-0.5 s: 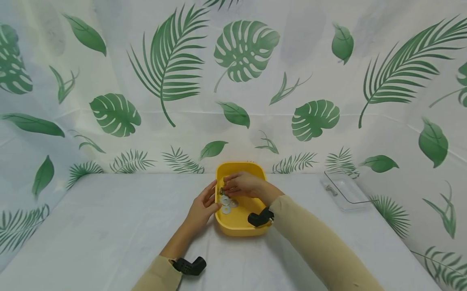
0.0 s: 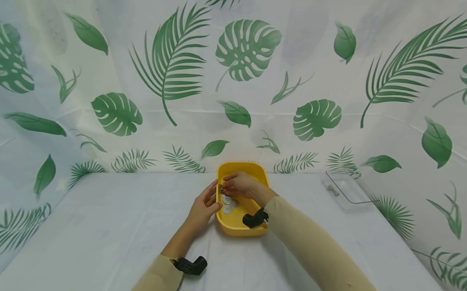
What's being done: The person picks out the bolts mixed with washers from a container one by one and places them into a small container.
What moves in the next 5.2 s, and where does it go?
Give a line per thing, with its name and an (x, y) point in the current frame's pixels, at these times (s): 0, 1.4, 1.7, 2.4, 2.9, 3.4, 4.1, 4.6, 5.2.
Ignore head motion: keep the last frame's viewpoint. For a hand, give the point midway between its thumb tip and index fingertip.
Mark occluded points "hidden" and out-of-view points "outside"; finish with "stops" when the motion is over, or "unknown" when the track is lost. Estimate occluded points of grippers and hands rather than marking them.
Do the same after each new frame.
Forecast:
short silver bolt: (222, 190) (228, 182) (239, 179) (270, 178) (304, 173) (328, 172) (345, 177) (342, 181) (340, 188)
right hand: (231, 181) (237, 178) (246, 176) (278, 175) (310, 171) (335, 170) (351, 177) (347, 182) (349, 186)

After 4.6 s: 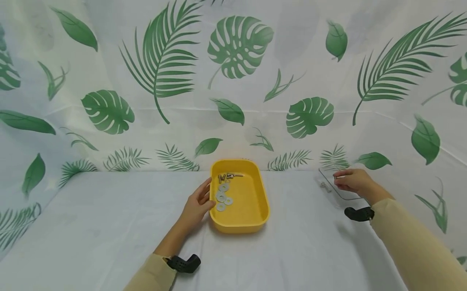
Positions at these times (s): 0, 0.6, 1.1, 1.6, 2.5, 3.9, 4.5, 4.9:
short silver bolt: (335, 179) (334, 185) (332, 186) stops
right hand: (340, 179) (342, 183) (340, 185) (340, 182) (323, 154) (270, 161) (252, 168) (243, 169)

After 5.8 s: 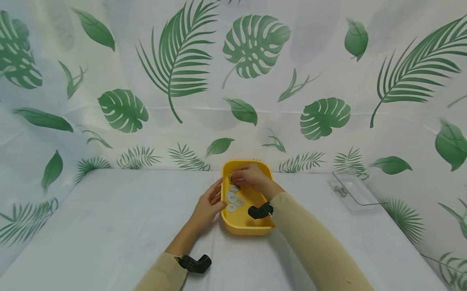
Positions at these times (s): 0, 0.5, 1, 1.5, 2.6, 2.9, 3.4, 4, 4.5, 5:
short silver bolt: (231, 179) (231, 179) (231, 179) (227, 179) (227, 177) (227, 175) (233, 172) (254, 172) (283, 174) (317, 171)
right hand: (241, 173) (238, 172) (239, 172) (239, 173) (234, 176) (235, 174) (239, 172) (261, 172) (290, 173) (323, 171)

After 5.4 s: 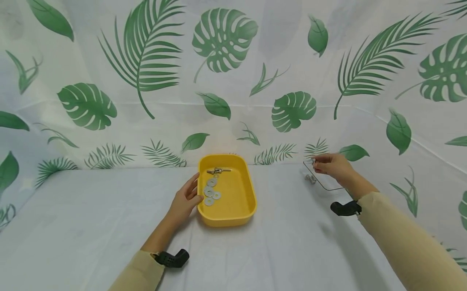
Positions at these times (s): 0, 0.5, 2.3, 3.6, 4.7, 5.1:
short silver bolt: (313, 162) (322, 167) hidden hidden (313, 177) (313, 177)
right hand: (319, 162) (328, 167) unknown

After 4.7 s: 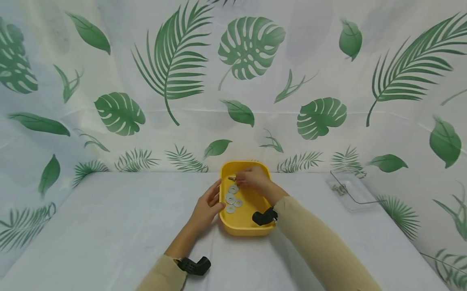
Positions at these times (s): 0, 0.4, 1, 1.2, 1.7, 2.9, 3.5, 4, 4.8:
short silver bolt: (231, 179) (231, 179) (227, 181) (226, 182) (225, 181) (249, 176) (275, 176) (305, 175) (347, 177)
right hand: (244, 175) (241, 173) (237, 175) (236, 176) (232, 178) (256, 173) (283, 174) (312, 173) (353, 175)

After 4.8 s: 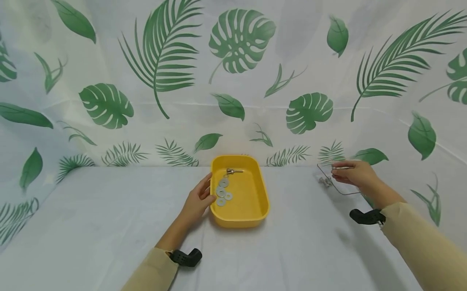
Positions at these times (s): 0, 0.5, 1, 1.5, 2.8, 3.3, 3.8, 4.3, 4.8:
short silver bolt: (333, 170) (344, 174) (340, 176) hidden (330, 180) stops
right hand: (338, 168) (351, 174) (348, 176) unknown

